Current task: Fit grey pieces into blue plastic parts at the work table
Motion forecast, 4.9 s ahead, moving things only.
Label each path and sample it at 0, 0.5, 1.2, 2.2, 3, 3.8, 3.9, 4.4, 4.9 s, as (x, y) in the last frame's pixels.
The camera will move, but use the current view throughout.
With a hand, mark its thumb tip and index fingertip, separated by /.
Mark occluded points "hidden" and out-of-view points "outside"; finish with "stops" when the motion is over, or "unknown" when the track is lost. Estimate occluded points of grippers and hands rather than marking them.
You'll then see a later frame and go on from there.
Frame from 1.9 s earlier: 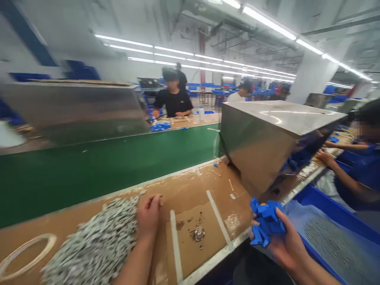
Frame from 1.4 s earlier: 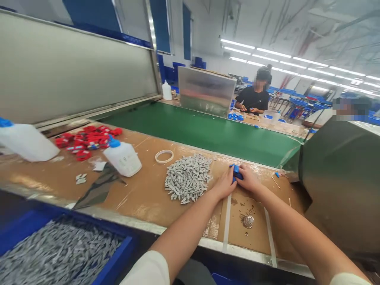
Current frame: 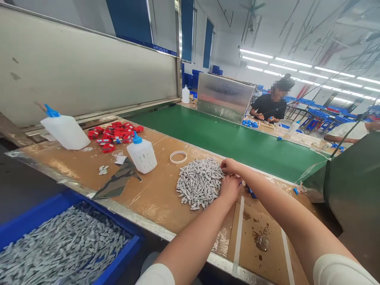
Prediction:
blue plastic part: hidden hidden (251, 192) (260, 188) (260, 196) (262, 197) (261, 196) (259, 200) (259, 200)
small grey piece: hidden hidden (267, 178) (265, 232) (274, 198) (271, 199) (271, 197) (265, 202) (261, 203)
left hand: (239, 185)/(241, 181) (237, 184)/(240, 180) (260, 193)/(253, 195) (265, 194)/(262, 189) (263, 199)/(262, 198) (264, 199)/(264, 198) (264, 199)/(262, 199) (261, 193)/(256, 200) (258, 191)/(254, 201)
right hand: (221, 171)/(221, 170) (229, 168)/(229, 166) (266, 178)/(264, 178) (280, 238)/(266, 240) (278, 202)/(273, 198) (273, 200)/(266, 199) (273, 199)/(266, 199) (269, 203)/(267, 212) (263, 205)/(265, 214)

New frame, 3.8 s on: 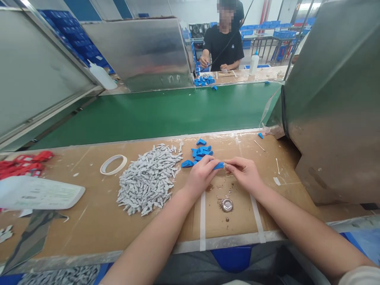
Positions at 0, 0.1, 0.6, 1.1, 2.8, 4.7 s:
blue plastic part: (218, 165) (217, 164) (214, 170) (214, 171) hidden (290, 209)
small grey piece: (225, 164) (224, 163) (220, 170) (218, 172) (222, 167) hidden
left hand: (220, 167)/(222, 164) (219, 167)/(220, 166) (212, 163)/(213, 171) (209, 162)/(209, 174) unknown
right hand: (225, 165)/(222, 166) (225, 164)/(221, 166) (222, 171)/(227, 177) (220, 173)/(224, 180) (222, 167)/(227, 179) (228, 152)/(228, 158)

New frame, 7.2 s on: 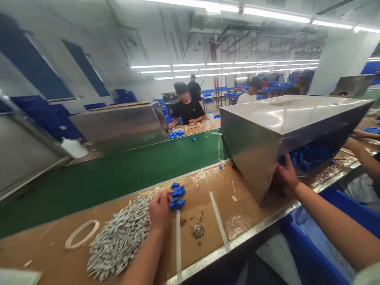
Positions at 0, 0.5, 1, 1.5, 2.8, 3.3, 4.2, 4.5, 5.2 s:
handful of blue plastic parts: (176, 196) (178, 193) (176, 191) (168, 196) stops
handful of blue plastic parts: hidden (245, 211) (185, 209) (188, 195) stops
small grey piece: hidden hidden hidden hidden (182, 194) (182, 195) (185, 196) (177, 199) (173, 199)
left hand: (166, 193)/(172, 197) (188, 202)/(184, 192) (182, 193)/(180, 189) (195, 200)/(188, 199) (179, 194)/(185, 197) (184, 197)/(187, 200) (193, 202)/(193, 203) (191, 202)/(192, 205) (189, 199)/(189, 203)
right hand: (280, 159)/(282, 151) (242, 220)/(240, 203) (184, 222)/(178, 207) (198, 186)/(195, 186) (195, 197)/(193, 196) (195, 201)/(190, 202) (194, 199)/(202, 203) (193, 198)/(202, 204) (196, 193)/(203, 201)

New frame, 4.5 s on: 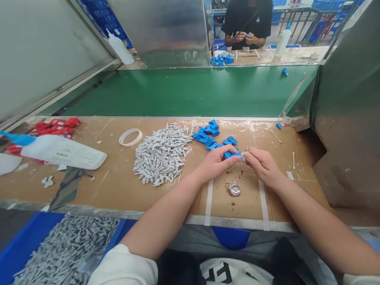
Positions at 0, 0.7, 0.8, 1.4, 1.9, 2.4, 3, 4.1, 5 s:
blue plastic part: (232, 156) (231, 152) (222, 146) (234, 140) (240, 151) (240, 154) (241, 151) (266, 129) (266, 129)
small grey piece: (243, 155) (243, 152) (259, 146) (234, 191) (256, 151) (248, 154) (245, 150) (263, 135) (263, 135)
blue plastic part: hidden hidden hidden hidden hidden hidden hidden (212, 209) (231, 155)
left hand: (241, 158)/(237, 159) (238, 152)/(233, 155) (234, 146)/(229, 151) (232, 144)/(231, 143) (241, 158)/(241, 152) (242, 160)/(242, 154) (243, 155)/(242, 150) (213, 224)/(224, 213) (238, 160)/(240, 154)
right hand: (246, 154)/(252, 166) (252, 150)/(255, 162) (265, 144)/(265, 159) (236, 193)/(249, 196) (261, 149)/(265, 160) (250, 153)/(256, 161) (243, 152)/(248, 159) (185, 151)/(187, 149) (246, 189)/(235, 190)

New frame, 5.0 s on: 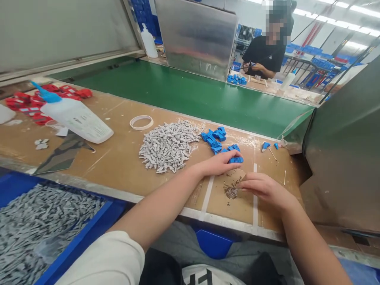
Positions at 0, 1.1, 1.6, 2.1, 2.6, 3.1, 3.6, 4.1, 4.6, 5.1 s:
blue plastic part: (236, 160) (239, 162) (233, 159) (238, 160) (235, 159) (236, 160) (239, 164) (263, 151) stops
small grey piece: (235, 188) (250, 163) (253, 162) (250, 162) (247, 161) (244, 163) (245, 165) (264, 157) stops
blue plastic part: hidden hidden hidden hidden hidden hidden hidden hidden (222, 167) (208, 173)
left hand: (242, 165)/(244, 161) (242, 167)/(243, 164) (239, 152)/(235, 161) (240, 156)/(237, 161) (241, 163)/(237, 161) (240, 161)/(237, 161) (242, 162)/(237, 165) (201, 145)/(203, 143) (217, 169)/(219, 165) (212, 181)/(212, 174)
right hand: (246, 191)/(236, 190) (253, 163)/(250, 163) (256, 164)/(253, 162) (254, 164)/(249, 162) (252, 162)/(247, 163) (246, 163)/(242, 169) (244, 164)/(244, 175) (266, 154)/(267, 165) (226, 144)/(225, 145) (199, 141)/(200, 140)

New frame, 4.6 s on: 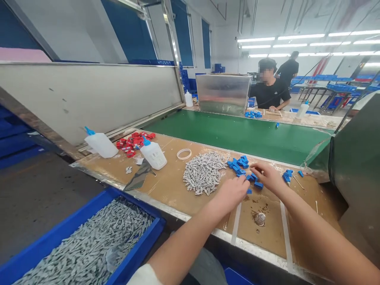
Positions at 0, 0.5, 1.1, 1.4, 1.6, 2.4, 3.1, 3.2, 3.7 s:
blue plastic part: (248, 191) (237, 194) (258, 174) (260, 179) (261, 180) (262, 185) (262, 188) stops
small grey piece: hidden hidden (268, 211) (262, 211) (259, 213) (273, 185) (269, 189) (268, 191) (268, 192)
left hand: (244, 192)/(245, 188) (241, 201)/(241, 196) (263, 175)/(262, 172) (266, 184)/(264, 179) (266, 184)/(264, 180) (267, 190)/(267, 186) (265, 190)/(263, 190) (265, 192)/(263, 191) (266, 193)/(263, 193)
right hand: (250, 170)/(249, 171) (226, 167)/(227, 166) (273, 212)/(271, 211) (274, 217)/(262, 216) (273, 220)/(258, 217) (276, 186)/(273, 185) (271, 191)/(274, 198) (270, 192)/(274, 200) (267, 193)/(272, 200)

